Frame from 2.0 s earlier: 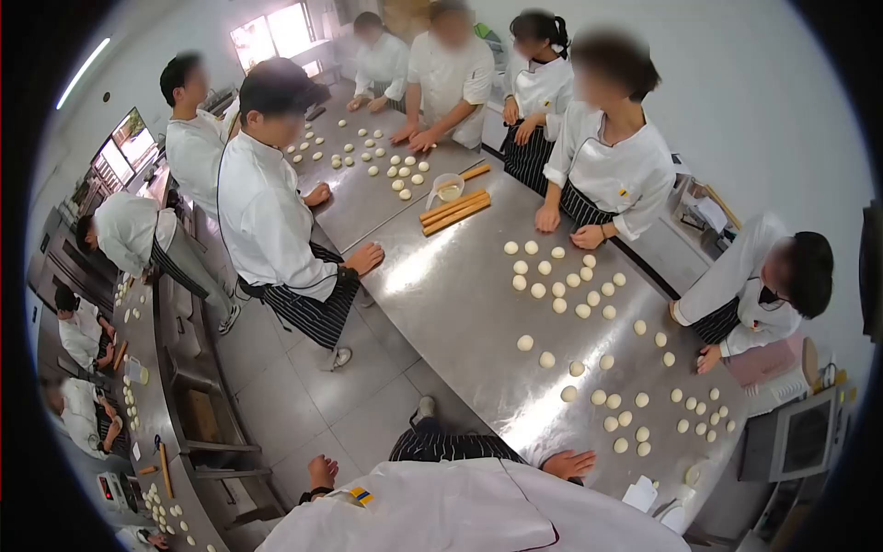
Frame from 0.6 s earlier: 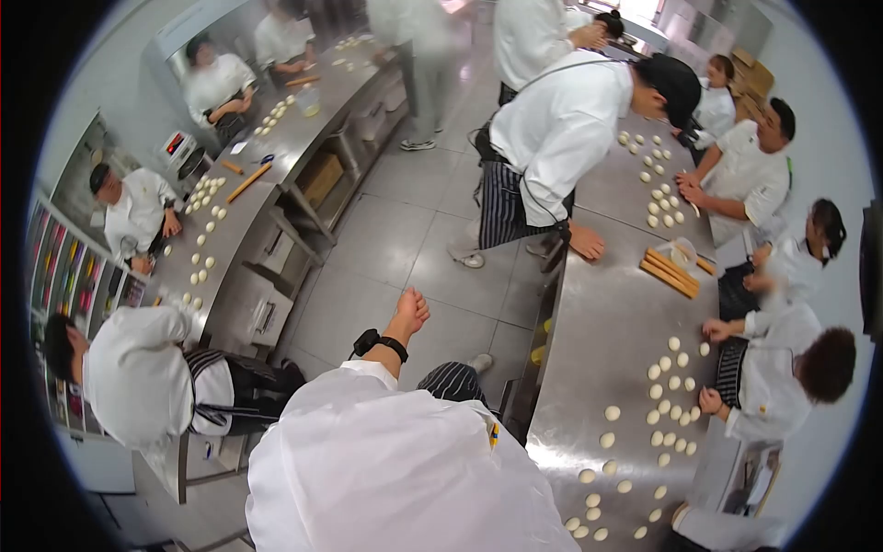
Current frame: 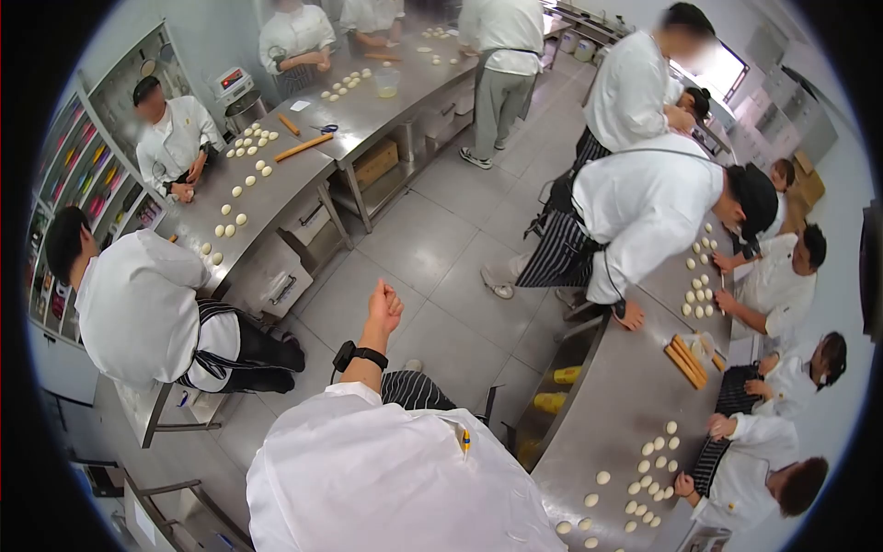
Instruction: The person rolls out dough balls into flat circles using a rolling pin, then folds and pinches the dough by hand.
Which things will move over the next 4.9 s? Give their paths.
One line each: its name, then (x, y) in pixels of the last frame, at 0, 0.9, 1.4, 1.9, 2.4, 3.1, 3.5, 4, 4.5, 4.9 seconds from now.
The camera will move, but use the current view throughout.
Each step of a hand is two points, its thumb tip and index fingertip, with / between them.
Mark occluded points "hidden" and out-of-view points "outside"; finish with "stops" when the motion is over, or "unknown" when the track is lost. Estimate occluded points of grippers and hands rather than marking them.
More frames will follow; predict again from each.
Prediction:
wooden rolling pin: (683, 368) (683, 368) (683, 368) (683, 368) (683, 368) (683, 368) (683, 368) (669, 372) (613, 500) (514, 539)
left hand: (383, 280)/(391, 286) (388, 222)/(385, 231) (593, 351)/(583, 361) (598, 474)/(618, 473) (594, 481)/(609, 478) (615, 455)/(628, 443) (659, 368)/(666, 360) (653, 364)/(653, 359) (630, 459)/(633, 461) (598, 476)/(618, 481)
right hand: (542, 474)/(545, 476) (515, 514)/(514, 516) outside (386, 515)/(386, 514) (372, 467)/(374, 466) (410, 542)/(413, 540) (447, 543)/(450, 541) (430, 507)/(431, 506) (605, 527)/(626, 532) (498, 536)/(489, 539)

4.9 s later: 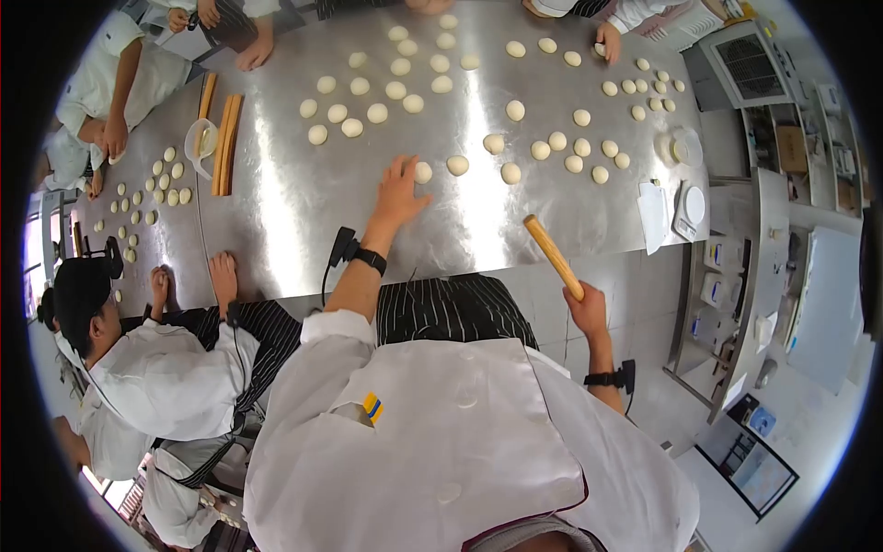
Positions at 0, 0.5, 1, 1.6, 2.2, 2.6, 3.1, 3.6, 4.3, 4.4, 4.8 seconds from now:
wooden rolling pin: (559, 264) (565, 276) (567, 252) (541, 253) (528, 269) (533, 265) (535, 271) (531, 252) (528, 228) stops
white dough piece: (422, 171) (422, 170) (418, 206) (418, 216) hidden hidden hidden hidden (403, 228) stops
left hand: (426, 197)/(418, 158) (430, 173)/(419, 160) (432, 198)/(427, 197) (431, 214)/(421, 214) (436, 218)/(427, 210) (422, 218)/(415, 206) (411, 228)/(404, 217) (411, 230)/(403, 218) (406, 241)/(391, 216) (401, 243)/(384, 221) (363, 271)/(345, 259)
right hand: (562, 289)/(569, 293) (564, 302)/(571, 305) (567, 282)/(575, 285) (546, 285)/(555, 287) (527, 306)/(538, 308) (530, 304)/(541, 306) (534, 303)/(542, 306) (545, 276)/(552, 273) (563, 248)/(559, 233) (566, 245)/(559, 228) (560, 249)/(560, 221)

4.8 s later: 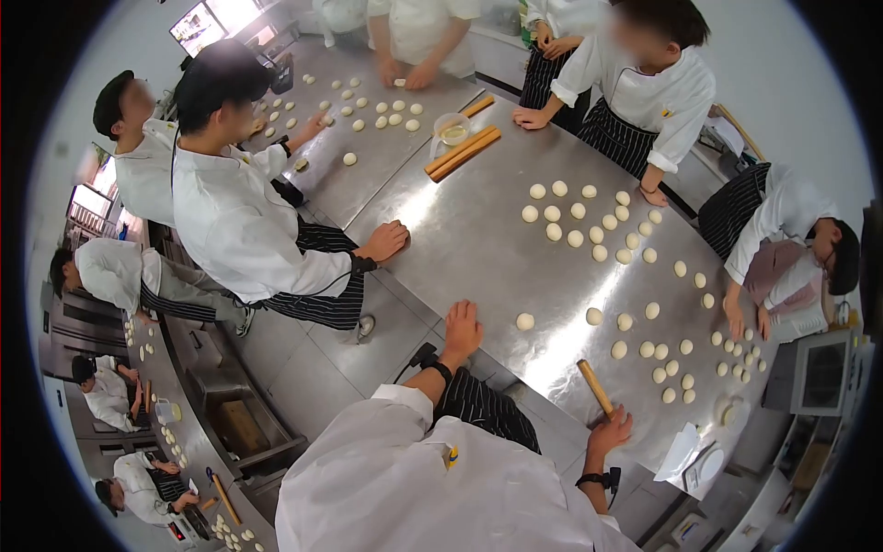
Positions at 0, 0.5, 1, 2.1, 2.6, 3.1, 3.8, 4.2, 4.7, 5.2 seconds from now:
wooden rolling pin: (597, 392) (608, 389) (591, 370) (451, 300) (449, 303) (446, 309) (450, 308) (451, 308) (489, 339) (528, 331)
left hand: (477, 323)/(475, 304) (478, 316)/(479, 300) (493, 317)/(494, 303) (461, 314)/(461, 308) (457, 316)/(458, 310) (454, 323)/(455, 316) (459, 322)/(459, 315) (457, 325)/(458, 318) (471, 344)/(475, 336) (514, 325)/(514, 313)
right hand: (606, 426)/(623, 405) (576, 393)/(602, 383) (583, 376)/(591, 368) (519, 298)/(542, 283) (547, 301)/(572, 290) (524, 293)/(543, 276) (515, 295)/(537, 279) (519, 303)/(542, 289) (524, 366)/(553, 349) (533, 350)/(545, 346)

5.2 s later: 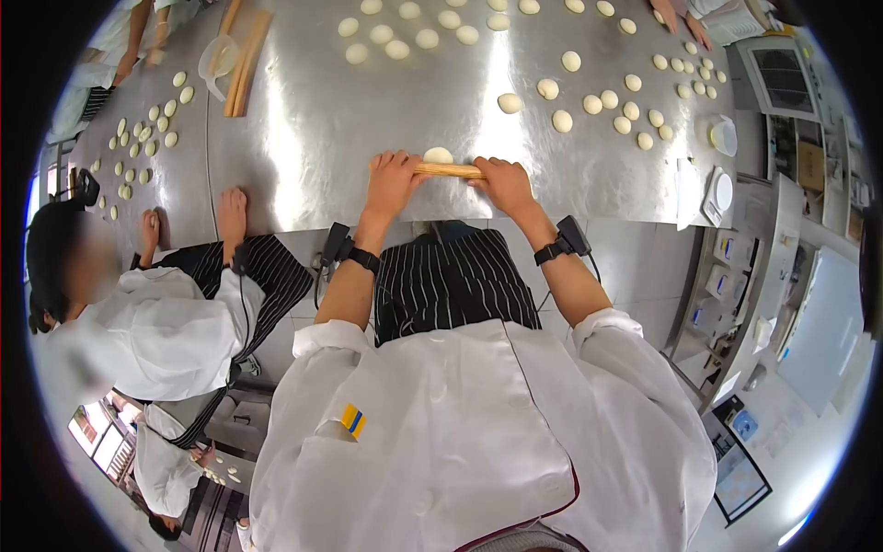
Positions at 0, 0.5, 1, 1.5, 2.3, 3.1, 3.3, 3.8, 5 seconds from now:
wooden rolling pin: (448, 171) (442, 170) (444, 154) (436, 135) (438, 165) (442, 164) (439, 152) (439, 135) (435, 127)
left hand: (428, 177)/(419, 165) (416, 173)/(412, 149) (412, 147)/(401, 125) (403, 119)/(397, 118) (405, 163)/(402, 138) (410, 171)/(400, 146) (408, 151)/(395, 125) (403, 124)/(393, 107) (401, 114)/(397, 113)
right hand: (469, 185)/(478, 172) (462, 179)/(473, 148) (462, 163)/(474, 144) (459, 134)/(474, 134) (462, 162)/(469, 134) (459, 170)/(468, 143) (455, 158)/(468, 129) (458, 143)/(468, 129) (455, 123)/(472, 123)

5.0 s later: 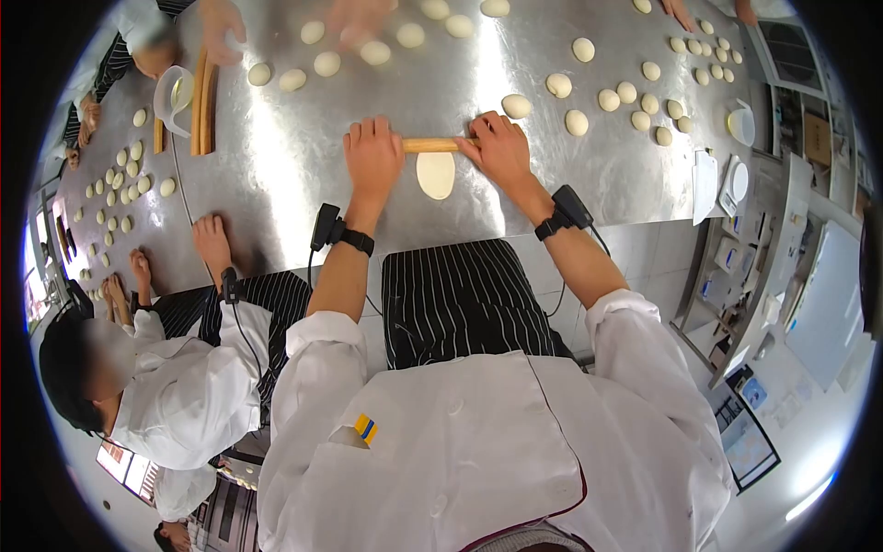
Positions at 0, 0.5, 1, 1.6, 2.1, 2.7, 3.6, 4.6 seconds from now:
wooden rolling pin: (433, 145) (436, 156) (434, 180) (444, 228) (488, 215) (559, 192) (564, 194) (510, 202)
white dough piece: (436, 172) (436, 172) (436, 172) (436, 172) (436, 172) (441, 179) (509, 219) (499, 174)
left hand: (391, 133)/(387, 131) (386, 139)/(382, 143) (399, 181)/(393, 151) (404, 216)/(408, 196) (443, 151)/(445, 133) (435, 159)/(442, 147) (498, 205)/(501, 201) (452, 196)/(443, 175)
right hand: (456, 140)/(475, 136) (463, 135)/(478, 146) (459, 171)/(467, 138) (470, 244)/(478, 231) (483, 265)/(490, 265) (536, 240)/(541, 237) (561, 238)/(564, 232) (546, 210)/(549, 192)

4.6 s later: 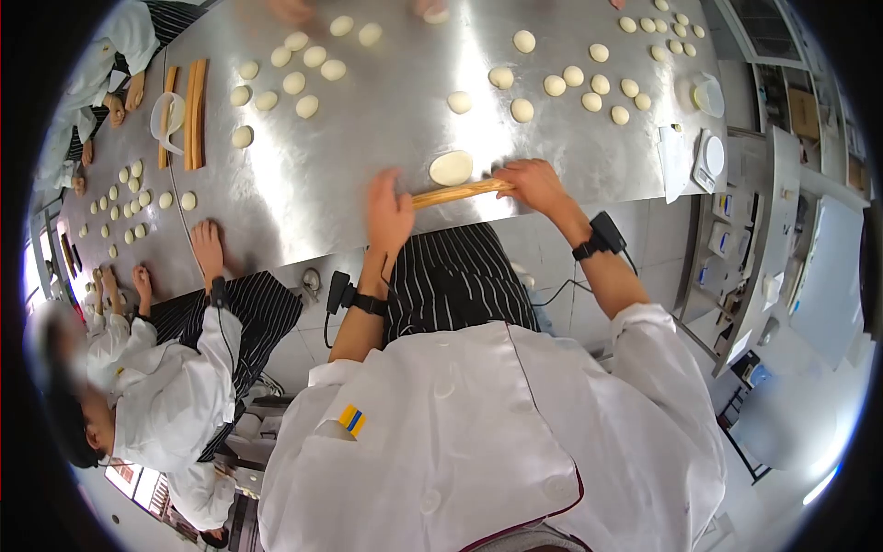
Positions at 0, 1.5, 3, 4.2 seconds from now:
wooden rolling pin: (462, 190) (444, 152) (450, 172) (455, 173)
left hand: (404, 189)/(394, 170) (411, 157)/(392, 139) (419, 178)/(406, 154) (426, 186)/(414, 161)
right hand: (498, 195)/(500, 178) (463, 147)/(470, 128) (471, 152)/(474, 124) (477, 173)/(479, 145)

